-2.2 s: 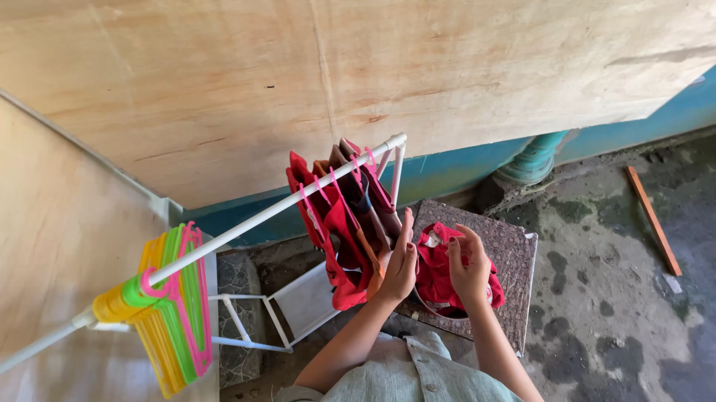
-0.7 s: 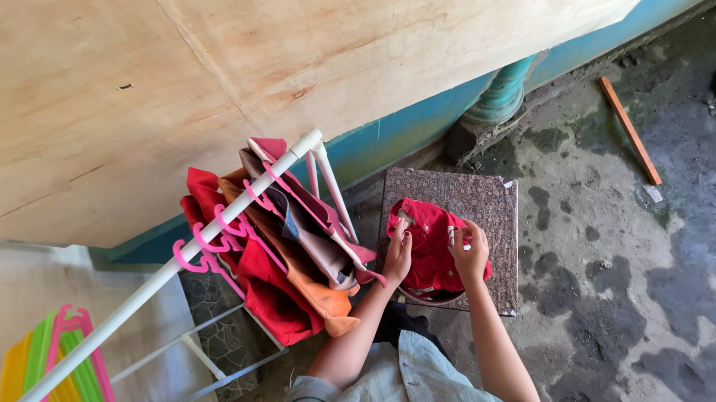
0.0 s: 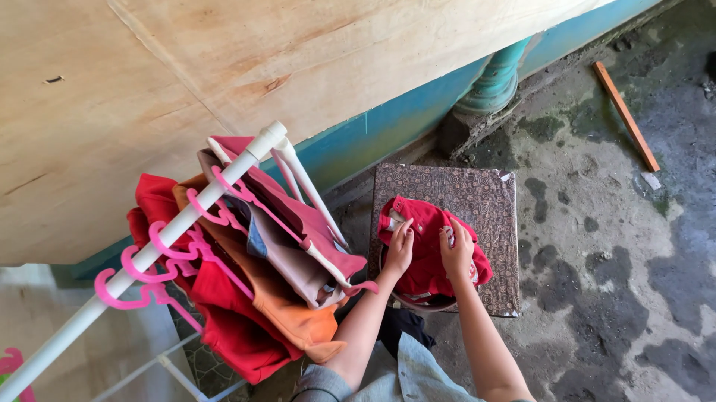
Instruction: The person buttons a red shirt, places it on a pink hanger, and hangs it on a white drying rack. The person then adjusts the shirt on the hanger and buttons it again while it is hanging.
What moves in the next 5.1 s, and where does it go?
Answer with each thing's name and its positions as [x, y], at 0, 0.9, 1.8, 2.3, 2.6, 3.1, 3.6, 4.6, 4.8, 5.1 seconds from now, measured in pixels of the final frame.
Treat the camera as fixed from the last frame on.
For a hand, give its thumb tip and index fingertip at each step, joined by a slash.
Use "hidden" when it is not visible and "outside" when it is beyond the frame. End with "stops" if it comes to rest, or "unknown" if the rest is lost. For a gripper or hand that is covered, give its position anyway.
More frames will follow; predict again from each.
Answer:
red button-up shirt with white pocket: [428, 249] [433, 252] [441, 247] [448, 246] [451, 246] [452, 257] [442, 281] [359, 320] [340, 334] [312, 360]
left hand: [413, 226]/[415, 215] [424, 232]/[427, 218] [428, 221]/[436, 207] [428, 221]/[441, 205] [422, 223]/[441, 205] [408, 236]/[433, 218] [374, 279]/[414, 246] [239, 353]/[312, 303] [213, 379]/[290, 323] outside/[245, 363]
right hand: [440, 230]/[451, 217] [443, 234]/[449, 222] [460, 231]/[468, 218] [477, 232]/[484, 218] [486, 235]/[494, 220] [502, 244]/[510, 230] [506, 267]/[515, 251] [391, 328]/[388, 312] [356, 351]/[353, 338] [306, 396]/[296, 380]

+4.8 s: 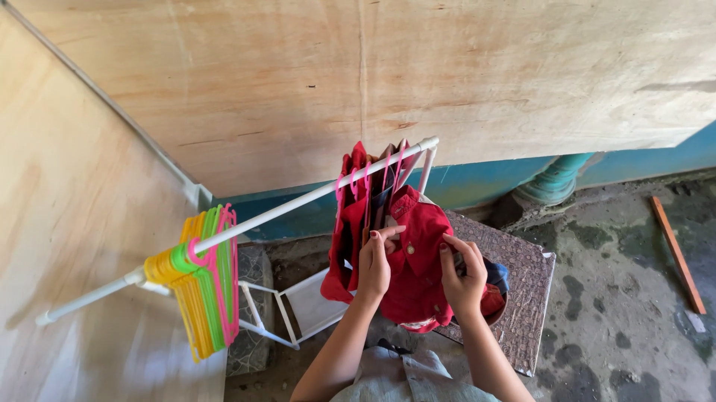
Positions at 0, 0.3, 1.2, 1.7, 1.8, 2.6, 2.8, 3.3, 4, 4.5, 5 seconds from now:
red button-up shirt with white pocket: [415, 261] [394, 269] [343, 283] [333, 292] [326, 297] [265, 323] [246, 336] [224, 344] [264, 308] [299, 283] [320, 277]
left hand: [373, 232]/[406, 229] [346, 241]/[383, 235] [290, 254]/[323, 236] [297, 262]/[309, 246] [289, 266]/[302, 249] [217, 313]/[229, 290] [189, 329]/[205, 302] [168, 342]/[185, 316] [221, 304]/[231, 280] [264, 274]/[273, 255] [284, 275]/[297, 259]
right hand: [442, 245]/[444, 235] [414, 253]/[415, 241] [346, 263]/[349, 257] [334, 277]/[338, 267] [328, 281]/[331, 271] [264, 314]/[263, 303] [246, 325]/[245, 314] [231, 337]/[230, 324] [271, 296]/[271, 284] [312, 276]/[316, 259] [348, 249]/[355, 231]

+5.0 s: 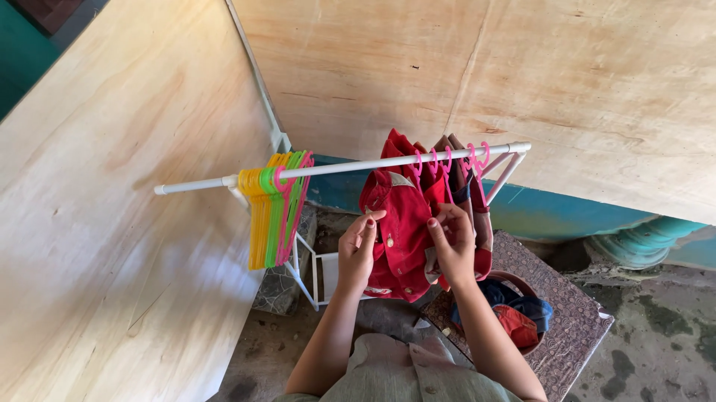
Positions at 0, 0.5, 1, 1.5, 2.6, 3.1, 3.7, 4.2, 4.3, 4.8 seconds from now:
red button-up shirt with white pocket: [398, 237] [402, 245] [406, 255] [411, 253] [418, 256] [421, 256] [409, 253] [388, 260] [388, 263] [402, 263]
left hand: [371, 223]/[383, 213] [376, 230]/[389, 223] [385, 237]/[399, 230] [383, 230]/[398, 222] [387, 202]/[387, 189] [377, 205]/[375, 194] [358, 191]/[353, 180] [368, 198]/[360, 183] [369, 203]/[363, 189] [375, 216]/[365, 208]
right hand: [430, 220]/[440, 206] [417, 212]/[429, 194] [406, 214]/[411, 192] [416, 205]/[421, 185] [438, 215]/[448, 185] [445, 214]/[457, 186] [432, 229]/[441, 203] [424, 244]/[430, 217] [426, 242]/[433, 217] [433, 229]/[439, 205]

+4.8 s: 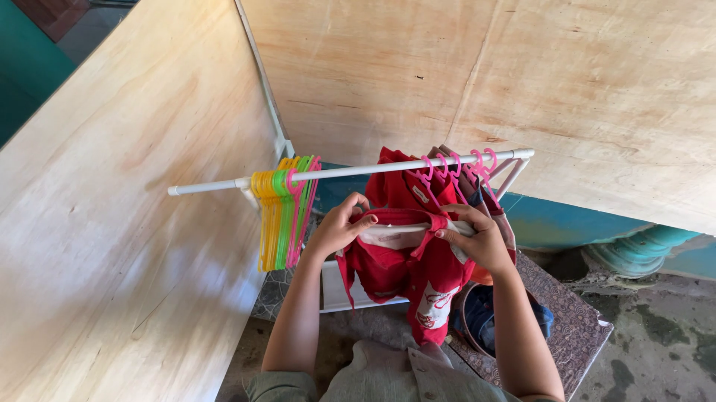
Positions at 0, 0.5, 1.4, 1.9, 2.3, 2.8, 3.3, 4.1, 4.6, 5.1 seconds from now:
red button-up shirt with white pocket: [405, 266] [420, 255] [442, 256] [437, 255] [427, 254] [399, 253] [402, 249] [416, 200] [415, 179] [410, 185]
left hand: [378, 219]/[368, 212] [370, 234]/[366, 220] [404, 255]/[400, 235] [409, 260]/[403, 245] [376, 224]/[377, 220] [359, 200]/[362, 195] [355, 181]/[352, 178] [355, 117]/[351, 110] [360, 86]/[356, 86] [353, 98]/[353, 101]
right hand: [435, 232]/[441, 208] [459, 218]/[467, 206] [455, 206]/[461, 201] [446, 203]/[454, 198] [453, 210]/[462, 204] [458, 234]/[464, 225] [473, 229]/[474, 225] [495, 128]/[502, 121] [484, 83]/[494, 80] [464, 90]/[475, 87]

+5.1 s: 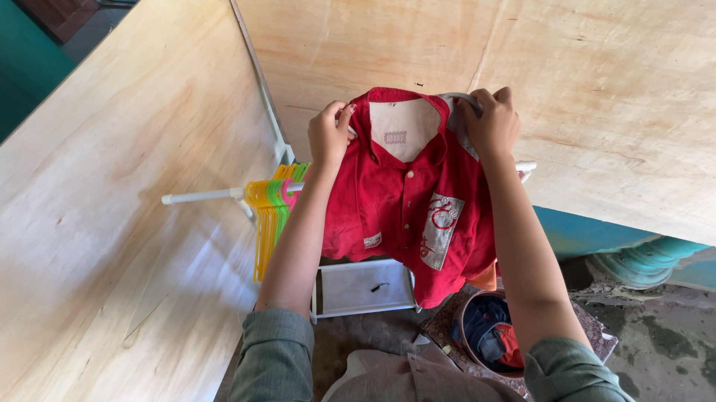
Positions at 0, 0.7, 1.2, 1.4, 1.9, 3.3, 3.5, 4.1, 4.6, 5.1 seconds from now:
red button-up shirt with white pocket: [408, 195] [402, 192] [403, 190] [402, 201] [407, 215] [408, 215] stops
left hand: [351, 109]/[351, 112] [348, 101]/[347, 101] [352, 108]/[346, 105] [357, 123]/[348, 114] [366, 132]/[361, 125] [400, 170]/[403, 167] [400, 170]/[404, 166] [411, 170]/[412, 164] stops
right hand: [462, 101]/[472, 99] [464, 97]/[467, 96] [452, 106]/[458, 103] [448, 117]/[456, 109] [451, 124]/[459, 123] [415, 170]/[417, 163] [416, 171]/[418, 162] [421, 169]/[423, 161] stops

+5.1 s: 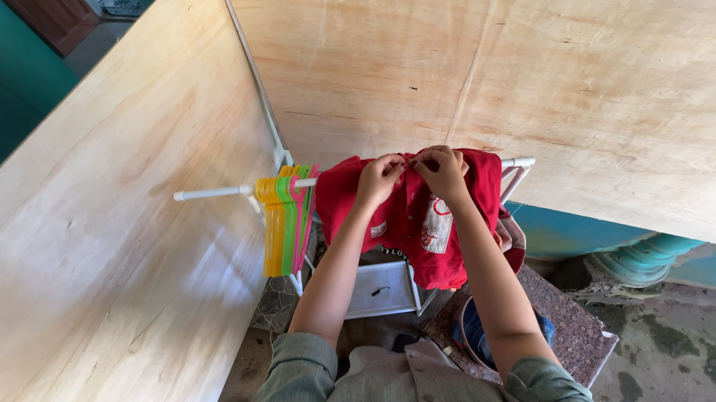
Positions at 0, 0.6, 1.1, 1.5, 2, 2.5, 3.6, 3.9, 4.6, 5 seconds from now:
red button-up shirt with white pocket: [407, 209] [407, 209] [408, 209] [409, 210] [408, 217] [409, 226] stops
left hand: [402, 167]/[405, 163] [402, 168]/[404, 164] [403, 167]/[404, 164] [402, 167]/[403, 165] [399, 185]/[401, 182] [407, 225]/[403, 217] [407, 247]/[407, 242] [408, 251]/[408, 248] [409, 261]/[410, 255] [410, 261]/[411, 257]
right hand: [415, 164]/[415, 159] [411, 166]/[411, 156] [412, 168]/[412, 157] [414, 173]/[414, 158] [430, 180]/[435, 170] [423, 225]/[426, 216] [424, 251]/[421, 240] [421, 254]/[421, 243] [417, 263]/[417, 257] [418, 262]/[419, 258]

